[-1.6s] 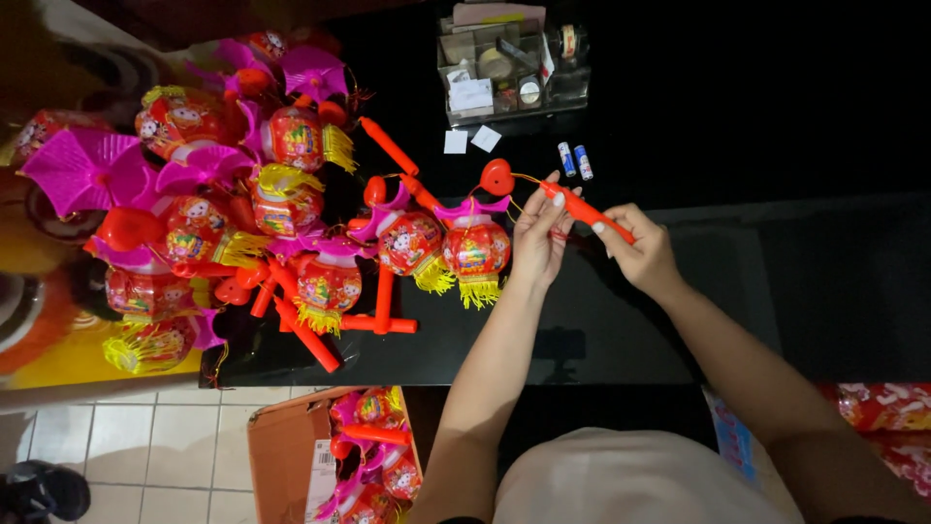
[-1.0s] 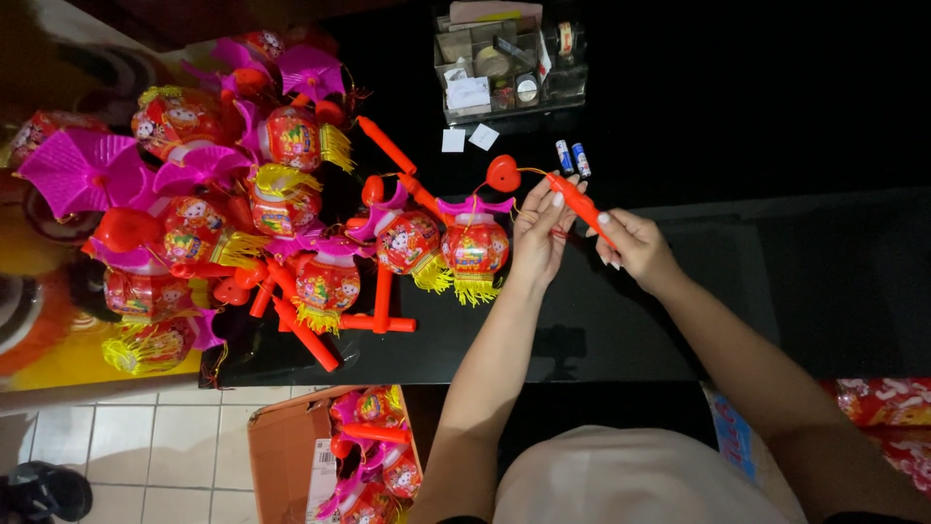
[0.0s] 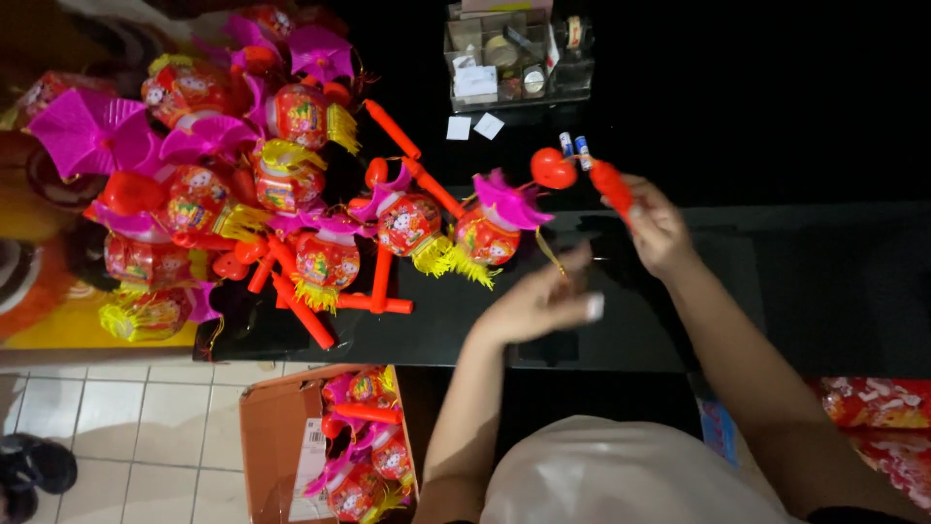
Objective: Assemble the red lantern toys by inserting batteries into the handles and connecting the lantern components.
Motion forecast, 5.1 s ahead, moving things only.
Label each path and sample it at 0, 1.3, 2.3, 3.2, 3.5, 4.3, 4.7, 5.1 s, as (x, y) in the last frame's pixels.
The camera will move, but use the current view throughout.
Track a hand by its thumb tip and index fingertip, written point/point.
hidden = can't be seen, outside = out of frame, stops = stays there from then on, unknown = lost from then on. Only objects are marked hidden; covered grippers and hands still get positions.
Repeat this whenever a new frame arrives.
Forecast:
red lantern with magenta roof: (490, 230) (511, 263) (331, 442) (348, 446) stops
red lantern with magenta roof: (407, 223) (407, 223) (407, 223) (408, 208) (429, 216) (551, 204) (544, 203) (452, 239)
red lantern handle stick: (615, 194) (570, 272) (346, 407) hidden hidden (371, 415) stops
red lantern handle stick: (435, 189) (435, 189) (435, 189) (435, 189) (461, 166) (461, 216) (443, 238) (520, 251)
left hand: (592, 310)/(588, 253) (524, 321)/(516, 261) (316, 452)/(309, 449) (370, 251)/(318, 216) (369, 252)/(321, 220) (462, 224)/(445, 190) (457, 229)/(452, 202) (530, 241)/(514, 209)
right hand: (632, 207)/(621, 201) (564, 268)/(562, 257) (362, 429)/(357, 411) (401, 243)/(401, 184) (431, 249)/(436, 188) (560, 274)/(599, 172) (541, 247)/(578, 179) (554, 299)/(577, 227)

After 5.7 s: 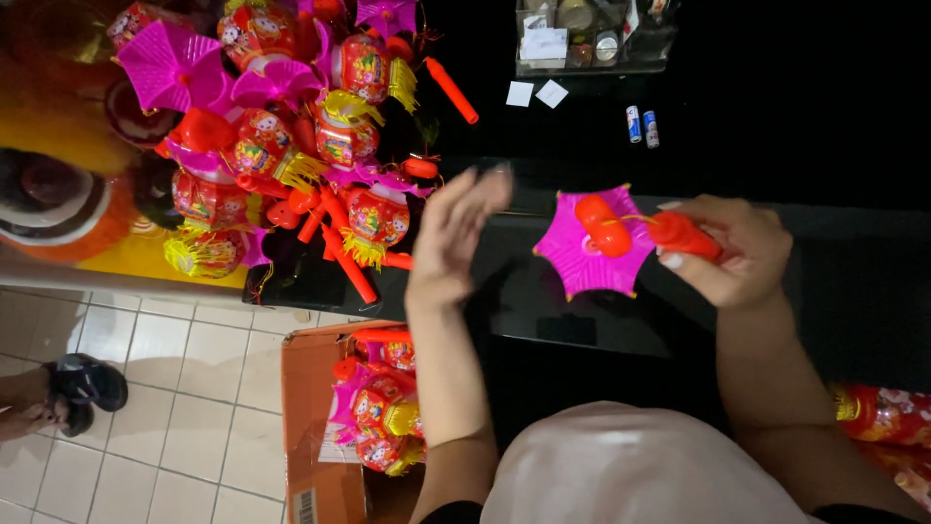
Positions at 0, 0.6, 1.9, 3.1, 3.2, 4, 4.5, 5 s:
red lantern with magenta roof: (596, 245) (559, 219) (564, 200) stops
red lantern handle stick: (688, 239) (650, 185) (635, 194) (634, 205) stops
left hand: (470, 287)/(470, 179) (525, 213)/(565, 189) (564, 245)/(550, 178) (568, 232)/(545, 172) (566, 227)/(545, 169) (583, 228)/(552, 171) (570, 230)/(548, 175) (579, 223)/(550, 175)
right hand: (659, 250)/(675, 207) (650, 176)/(643, 168) (604, 216)/(607, 193) (601, 221)/(604, 213) (602, 220)/(606, 215) (598, 220)/(606, 215) stops

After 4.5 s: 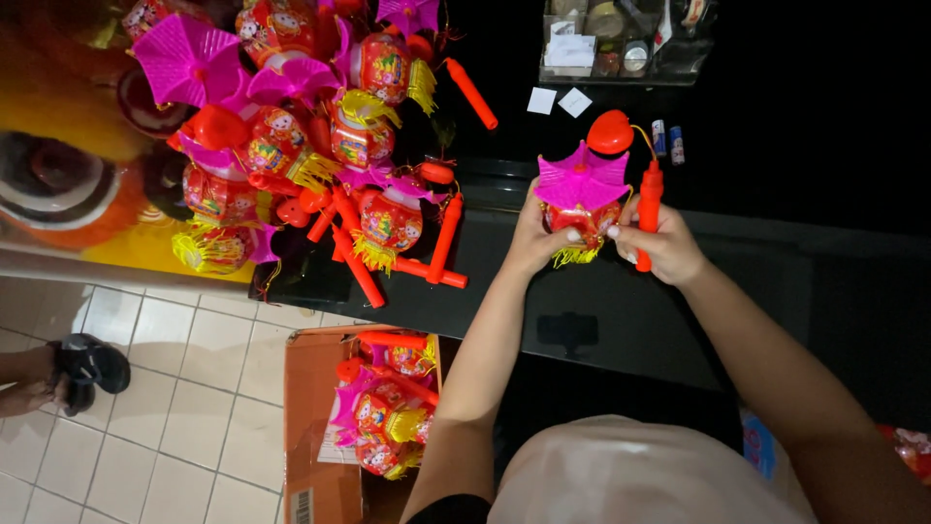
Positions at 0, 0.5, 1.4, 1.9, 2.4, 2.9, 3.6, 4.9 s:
red lantern with magenta roof: (580, 207) (582, 206) (586, 206) (585, 206) (577, 210) (582, 213) (583, 212) (537, 209)
red lantern handle stick: (649, 217) (648, 216) (650, 218) (650, 217) (640, 223) (651, 217) (647, 215) (649, 183)
left hand: (586, 240)/(567, 182) (595, 233)/(569, 182) (604, 241)/(569, 186) (608, 249)/(566, 190) (599, 233)/(568, 191) (601, 255)/(571, 190) (589, 256)/(569, 188) (553, 222)/(497, 177)
right hand: (611, 232)/(622, 225) (609, 233)/(621, 220) (610, 232)/(626, 220) (615, 229)/(629, 216) (600, 240)/(617, 230) (615, 230)/(629, 218) (612, 229)/(625, 221) (641, 201)/(655, 181)

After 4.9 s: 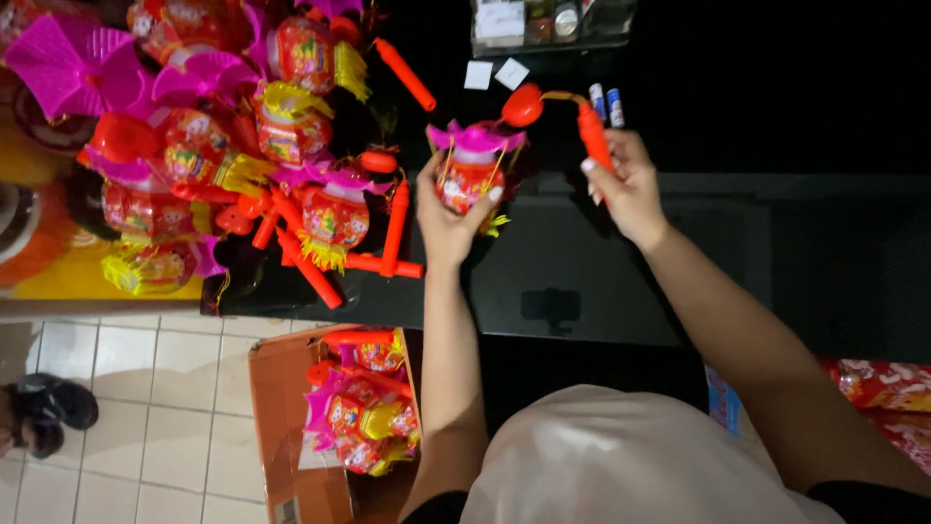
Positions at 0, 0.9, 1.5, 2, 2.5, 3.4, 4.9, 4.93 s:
red lantern with magenta roof: (470, 175) (430, 207) stops
red lantern handle stick: (595, 143) (572, 165) (567, 162) (570, 158) (569, 160) (572, 145) (554, 161) (554, 161)
blue and white AA battery: (598, 102) (598, 102) (598, 102) (598, 102) (598, 102) (598, 102) (577, 132) (576, 134)
left hand: (502, 192)/(443, 152) (561, 157)/(568, 130) (534, 150)/(542, 128) (529, 147)/(537, 126) (528, 148)/(536, 128) (516, 139)/(540, 131) (541, 145)/(549, 155) (542, 145)/(549, 155)
right hand: (589, 162)/(600, 140) (584, 173)/(572, 166) (583, 175)/(582, 174) (589, 172)/(599, 153) (585, 175)/(592, 147) (587, 163)/(584, 147) (588, 122)/(595, 98) (589, 122)/(597, 97)

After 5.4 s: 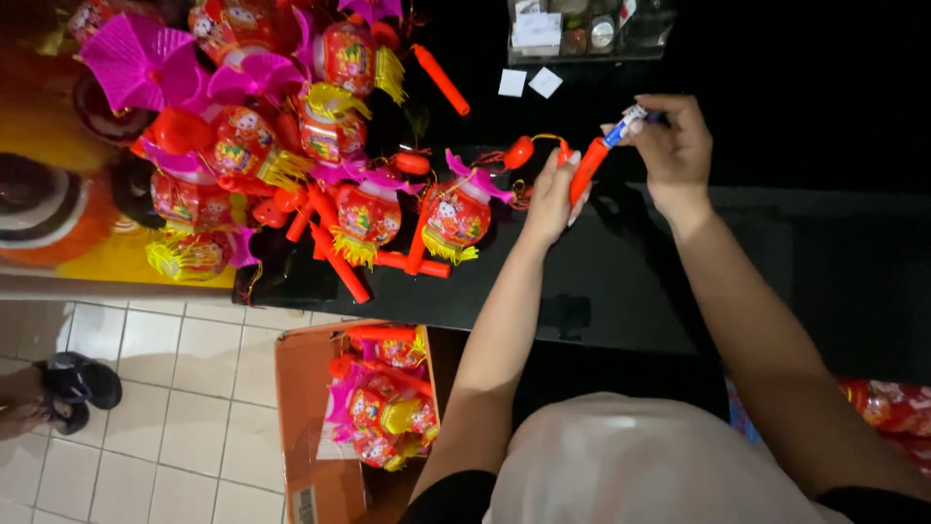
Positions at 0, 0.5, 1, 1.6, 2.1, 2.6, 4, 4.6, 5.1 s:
red lantern handle stick: (586, 172) (592, 170) (583, 174) (583, 174) (589, 178) (636, 160) (602, 177) (603, 189) (608, 191)
blue and white AA battery: (655, 116) (654, 123) (653, 128) (628, 122) (607, 150) (672, 122) hidden hidden hidden
left hand: (575, 156)/(580, 164) (578, 155)/(584, 166) (572, 160)/(573, 174) (571, 159)/(572, 175) (579, 163)/(583, 174) (570, 151)/(580, 139) (583, 157)/(584, 141) stops
right hand: (635, 121)/(642, 98) (620, 132)/(626, 115) (649, 128)/(664, 94) (635, 130)/(634, 115) (604, 146)/(609, 138) (637, 157)/(625, 145) (594, 186)/(602, 167) (603, 180)/(594, 183) (612, 170)/(595, 187)

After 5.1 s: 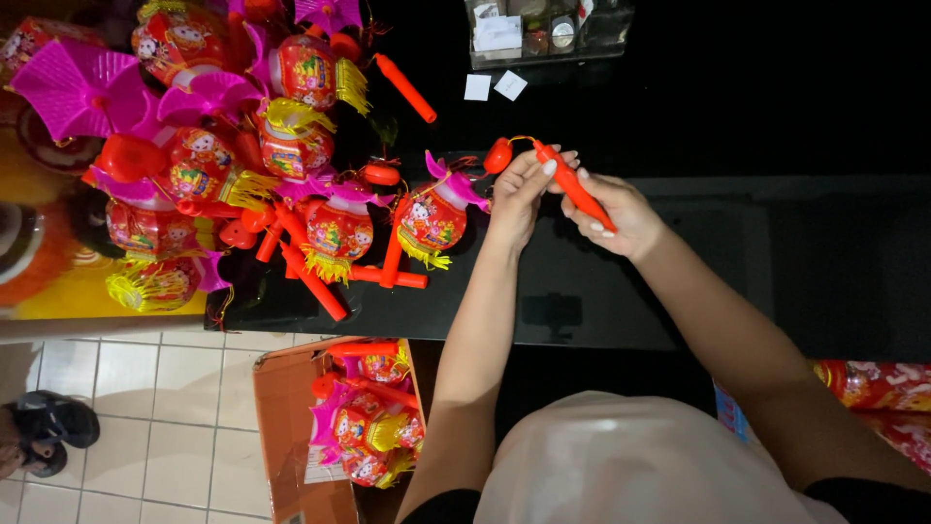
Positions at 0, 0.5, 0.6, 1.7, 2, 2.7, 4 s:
red lantern with magenta roof: (433, 220) (433, 220) (433, 220) (434, 212) (474, 180) (506, 197) (509, 193)
red lantern handle stick: (579, 192) (571, 191) (566, 180) (577, 185) (582, 174) (588, 172) (581, 178)
left hand: (556, 164)/(558, 143) (549, 161)/(550, 145) (551, 163)/(547, 146) (571, 186)/(566, 155) (472, 193)/(432, 152) (513, 216)/(489, 176) (511, 221)/(482, 172)
right hand: (582, 171)/(567, 189) (573, 176)/(558, 179) (555, 198)/(568, 174) (584, 160)/(565, 188) (589, 155)/(568, 157) (595, 154)/(569, 165) (588, 158)/(560, 172)

